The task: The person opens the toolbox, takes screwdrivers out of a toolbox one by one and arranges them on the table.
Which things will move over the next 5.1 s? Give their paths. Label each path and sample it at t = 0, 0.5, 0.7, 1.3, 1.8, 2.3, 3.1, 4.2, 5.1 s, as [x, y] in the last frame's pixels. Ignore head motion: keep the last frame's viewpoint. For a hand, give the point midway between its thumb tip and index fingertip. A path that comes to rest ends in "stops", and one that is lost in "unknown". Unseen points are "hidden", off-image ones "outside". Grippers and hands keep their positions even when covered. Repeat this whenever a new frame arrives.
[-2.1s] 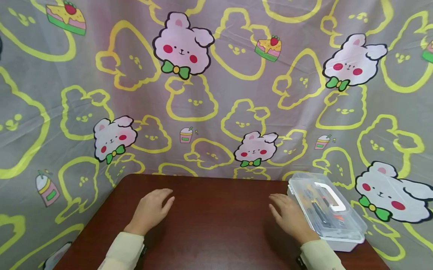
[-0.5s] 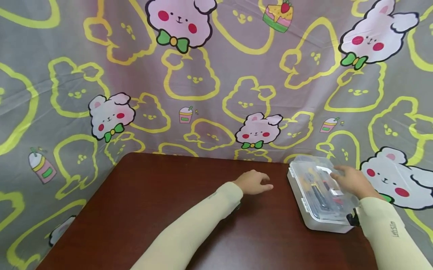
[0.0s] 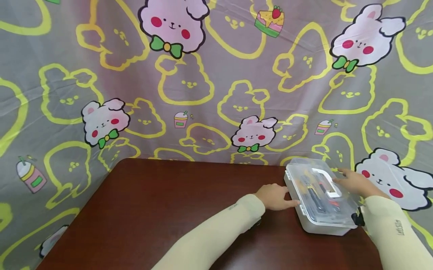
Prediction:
white toolbox with clear lid: [319, 196] [320, 194] [320, 194] [320, 195] [317, 194] [312, 195] [301, 195] [283, 198] [272, 199]
left hand: [294, 199] [312, 204] [314, 205] [314, 209] [310, 209] [305, 208] [291, 206] [267, 210] [252, 212]
right hand: [336, 175] [333, 182] [333, 181] [334, 179] [331, 179] [326, 179] [315, 179] [295, 182] [283, 184]

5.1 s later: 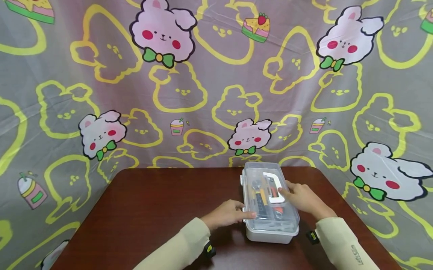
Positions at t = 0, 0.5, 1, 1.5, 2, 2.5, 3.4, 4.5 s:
white toolbox with clear lid: [269, 202] [263, 204] [256, 204] [246, 206] [236, 206] [228, 206] [210, 209] [195, 212]
left hand: [251, 216] [245, 217] [236, 217] [226, 218] [216, 220] [206, 221] [186, 225] [171, 228]
right hand: [281, 186] [275, 188] [268, 188] [258, 189] [248, 189] [239, 190] [223, 192] [212, 194]

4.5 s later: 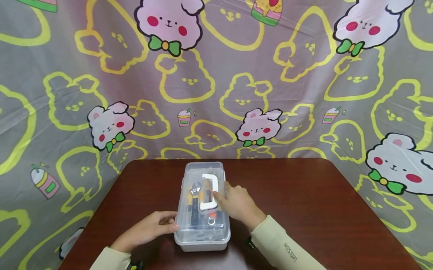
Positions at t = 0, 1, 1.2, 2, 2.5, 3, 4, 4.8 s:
left hand: [179, 220] [180, 198] [190, 198] [230, 224] [225, 235] [222, 233] stops
right hand: [220, 187] [224, 188] [226, 189] [226, 195] [225, 196] [225, 195] [226, 196] [227, 198]

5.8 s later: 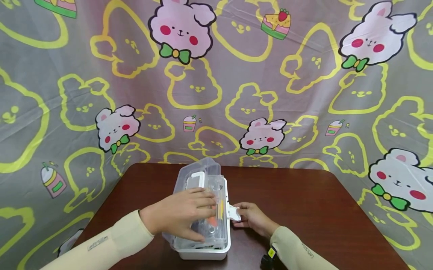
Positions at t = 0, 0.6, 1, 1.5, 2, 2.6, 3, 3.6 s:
white toolbox with clear lid: [202, 211] [201, 212] [200, 212] [200, 213] [200, 214] [194, 213] [191, 213] [188, 213]
left hand: [210, 228] [202, 227] [190, 222] [184, 214] [179, 212] [150, 200] [139, 203] [129, 204]

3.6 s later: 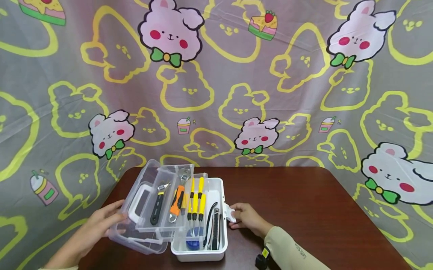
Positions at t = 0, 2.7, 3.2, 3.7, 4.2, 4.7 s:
right hand: [229, 214] [228, 213] [230, 212] [233, 200] [216, 182] [192, 181]

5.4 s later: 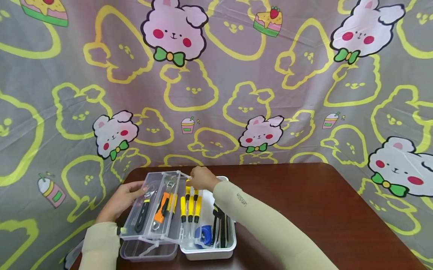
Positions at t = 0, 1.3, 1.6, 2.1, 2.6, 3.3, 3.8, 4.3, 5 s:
yellow and black screwdriver: [187, 193] [186, 191] [186, 188] [186, 182] [190, 173] [209, 166] [221, 169] [231, 171] [245, 176]
right hand: [188, 186] [188, 186] [188, 184] [184, 170] [190, 161] [209, 155] [220, 157] [231, 158] [245, 163]

